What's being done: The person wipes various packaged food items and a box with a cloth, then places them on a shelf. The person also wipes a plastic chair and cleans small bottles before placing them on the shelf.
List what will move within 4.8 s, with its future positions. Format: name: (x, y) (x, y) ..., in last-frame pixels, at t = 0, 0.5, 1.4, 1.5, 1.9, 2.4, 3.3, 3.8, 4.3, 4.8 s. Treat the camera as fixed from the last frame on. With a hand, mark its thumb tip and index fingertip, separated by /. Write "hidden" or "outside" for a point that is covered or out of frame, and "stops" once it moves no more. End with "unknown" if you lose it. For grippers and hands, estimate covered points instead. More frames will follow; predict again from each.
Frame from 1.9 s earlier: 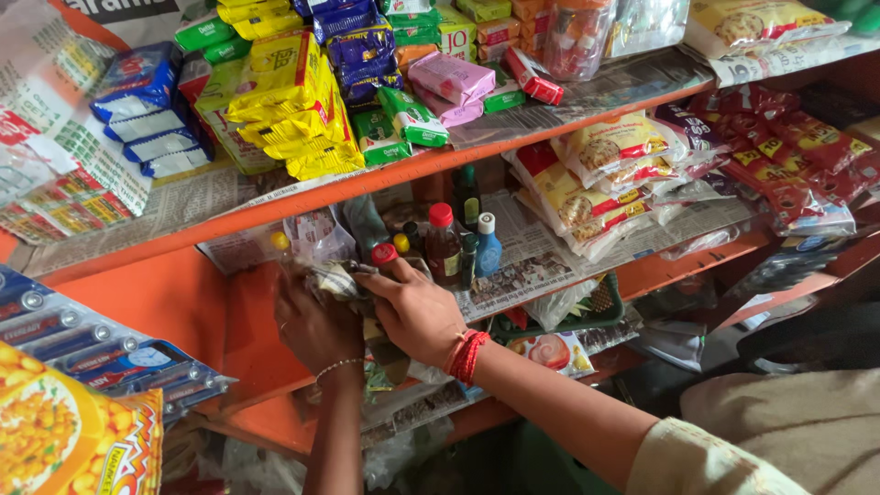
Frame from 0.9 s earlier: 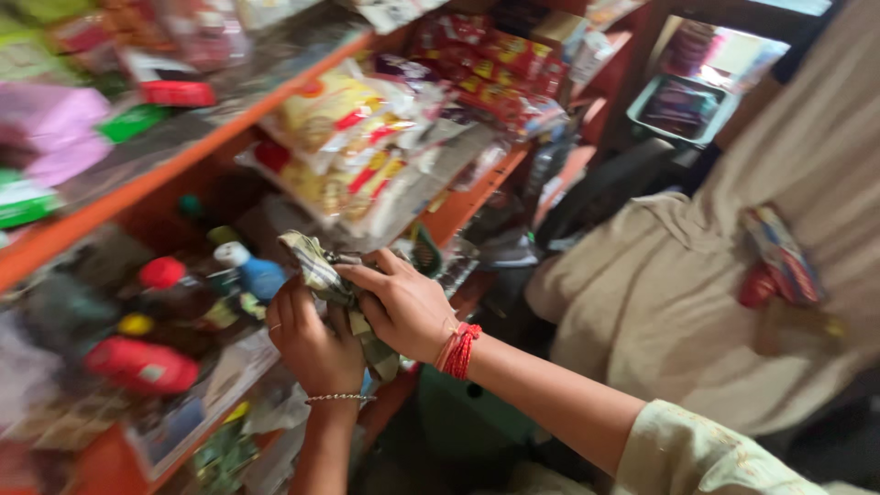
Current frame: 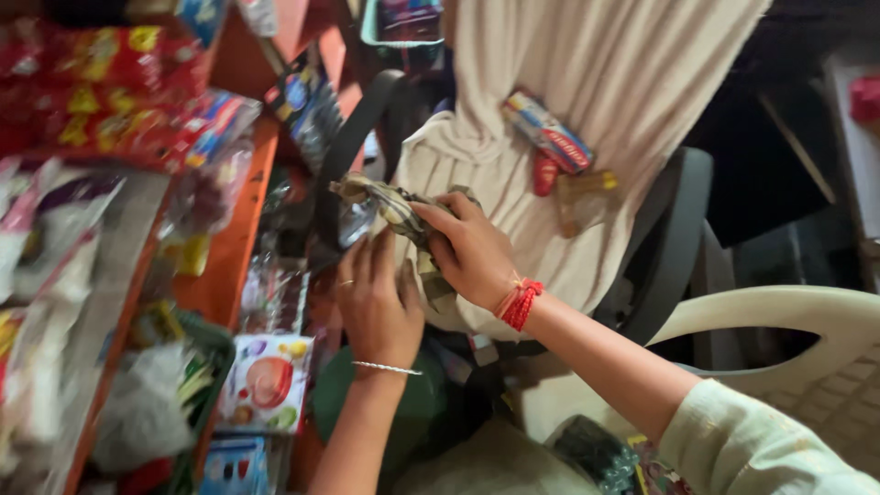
checkered cloth: (406, 223) (534, 132) (551, 135) (540, 141) (517, 158) (407, 303) (179, 386) (139, 398) outside outside
Colgate toothpaste pack: (547, 132) (547, 132) (513, 129) (501, 140) (449, 227) (380, 347) (262, 412) (218, 406) outside outside
left hand: (405, 266)/(389, 227) (521, 188)/(523, 138) (489, 211)/(480, 176) (487, 210)/(476, 175) (471, 242)/(449, 176) (398, 371)/(365, 291) (289, 452)/(263, 385) (268, 437)/(229, 388) outside outside
right hand: (436, 238)/(414, 205) (553, 157)/(547, 127) (551, 170)/(558, 133) (549, 173)/(549, 132) (504, 190)/(480, 173) (433, 339)/(378, 305) (235, 390)/(210, 343) (182, 416)/(134, 377) outside outside

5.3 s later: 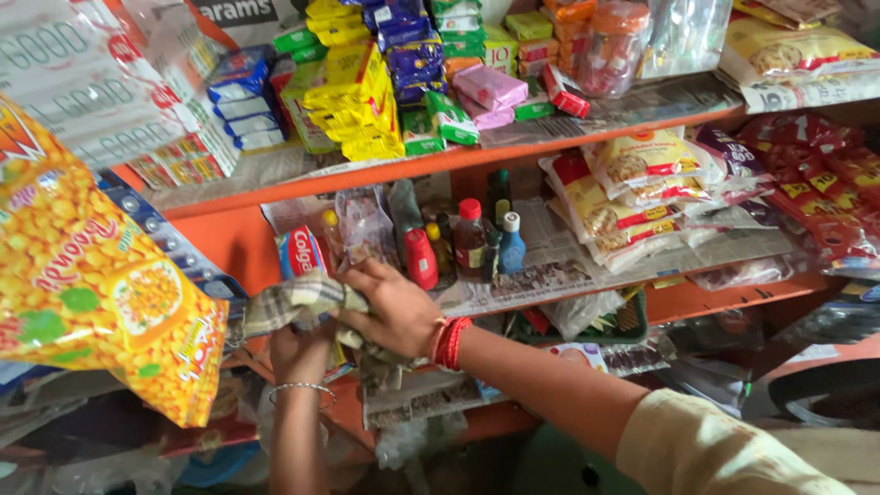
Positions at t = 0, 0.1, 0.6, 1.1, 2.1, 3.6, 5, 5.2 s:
checkered cloth: (319, 309) (307, 311) (320, 291) (323, 291) (436, 289) outside outside outside
Colgate toothpaste pack: (304, 261) (295, 261) (312, 261) (320, 260) (331, 287) stops
left hand: (334, 310)/(314, 288) (327, 307)/(318, 287) (340, 290)/(331, 285) (350, 305)/(338, 282) (424, 290)/(417, 265) outside outside outside
right hand: (336, 317)/(336, 279) (326, 322)/(327, 287) (343, 302)/(338, 264) (341, 302)/(343, 267) (469, 310)/(452, 268) outside outside outside

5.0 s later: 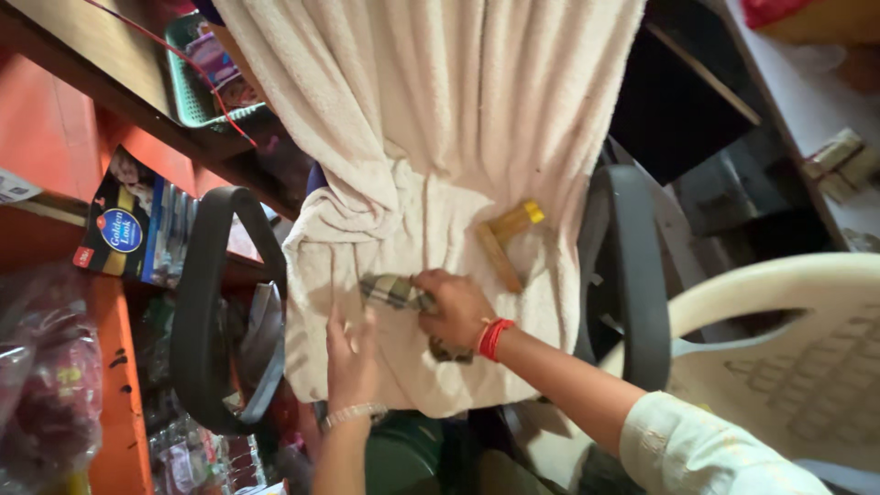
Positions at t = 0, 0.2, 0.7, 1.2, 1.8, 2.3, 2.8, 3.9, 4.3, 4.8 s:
checkered cloth: (410, 300) (392, 370) (338, 453) outside outside outside hidden hidden hidden hidden
left hand: (367, 315)/(337, 303) (345, 333)/(368, 330) (312, 347)/(334, 329) (258, 370)/(285, 344) outside outside outside outside outside outside
right hand: (424, 317)/(411, 278) (410, 392)/(399, 347) (305, 478)/(322, 425) outside outside outside unknown

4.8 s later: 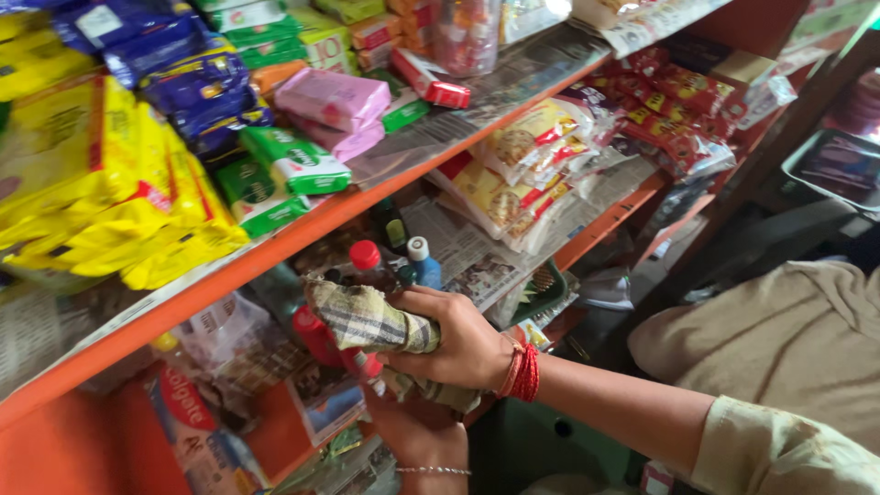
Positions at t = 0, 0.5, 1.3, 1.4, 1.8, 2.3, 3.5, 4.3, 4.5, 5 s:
checkered cloth: (382, 327) (510, 285) outside outside outside outside outside (694, 231) (670, 208) (676, 236)
small red bottle: (362, 364) (347, 339) stops
clear packet of yellow-capped bottles: outside outside outside outside outside outside outside (692, 208) (617, 218) (602, 220)
left hand: (359, 371)/(393, 333) (490, 333)/(503, 316) (732, 309)/(738, 311) (776, 308)/(782, 313) outside outside (779, 281)/(759, 272) (610, 241)/(631, 231) (603, 253)/(604, 244) (598, 241)/(592, 238)
right hand: (388, 364)/(385, 309) (510, 317)/(517, 270) (867, 321)/outside outside outside outside outside (683, 255)/(728, 223) (681, 214)/(709, 189) (692, 243)/(697, 192)

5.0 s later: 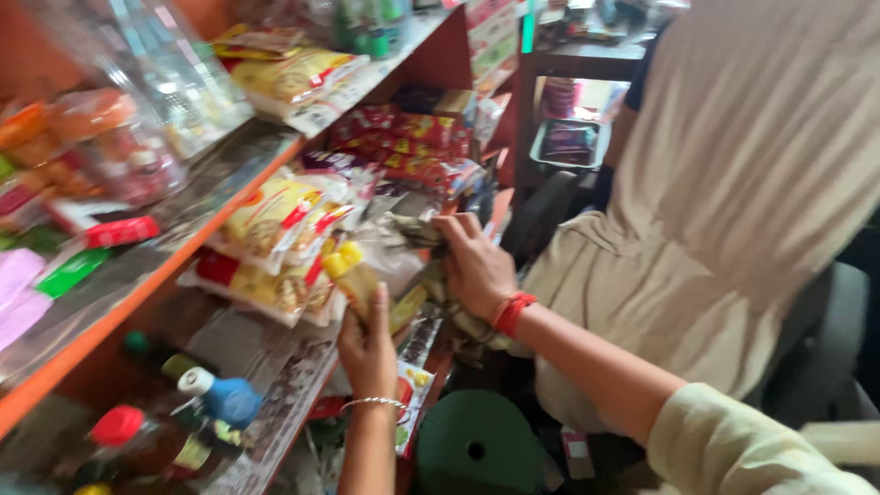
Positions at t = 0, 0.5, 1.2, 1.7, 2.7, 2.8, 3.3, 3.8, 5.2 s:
checkered cloth: (437, 261) (458, 316) (452, 389) (408, 388) (335, 348) (327, 344) (431, 337) (559, 329) outside
clear packet of yellow-capped bottles: (378, 272) (322, 296) (297, 383) (301, 345) (222, 335) (222, 335) (222, 335) hidden hidden
left hand: (378, 293)/(380, 289) (312, 321)/(324, 317) (296, 384)/(291, 372) (286, 369)/(292, 370) (280, 387)/(256, 367) (281, 387)/(256, 366) (348, 354)/(341, 334) (504, 299)/(507, 281) (834, 377)/(841, 373)
right hand: (451, 262)/(435, 222) (399, 265)/(395, 266) (354, 400)/(357, 382) (346, 364)/(349, 352) (286, 387)/(264, 359) (287, 390)/(266, 358) (356, 355)/(347, 331) (523, 302)/(519, 275) (867, 391)/outside

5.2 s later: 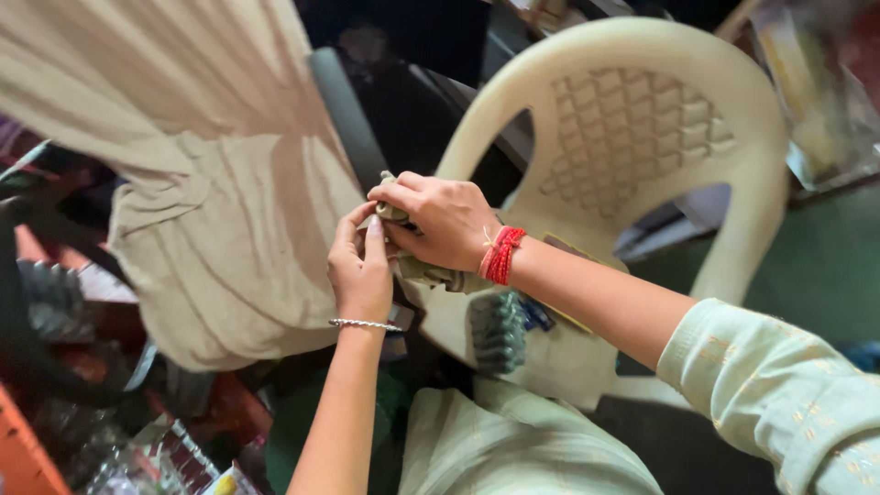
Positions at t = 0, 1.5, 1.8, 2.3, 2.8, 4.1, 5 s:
checkered cloth: (419, 247) (510, 300) (515, 316) (493, 297) (492, 323) (518, 364) (498, 378)
wrapped pack of dark green bottles: (496, 330) (488, 346) (489, 340) (484, 388) (487, 396) (484, 352) (434, 329)
left hand: (374, 219)/(377, 203) (525, 340)/(493, 299) (545, 347)/(494, 301) (518, 357)/(483, 325) (511, 361)/(476, 323) (514, 352)/(473, 309) (458, 338)/(423, 324)
right hand: (388, 227)/(378, 196) (506, 308)/(520, 284) (511, 290)/(513, 291) (483, 311)/(495, 289) (487, 291)/(490, 296) (522, 350)/(521, 343) (506, 336)/(502, 331)

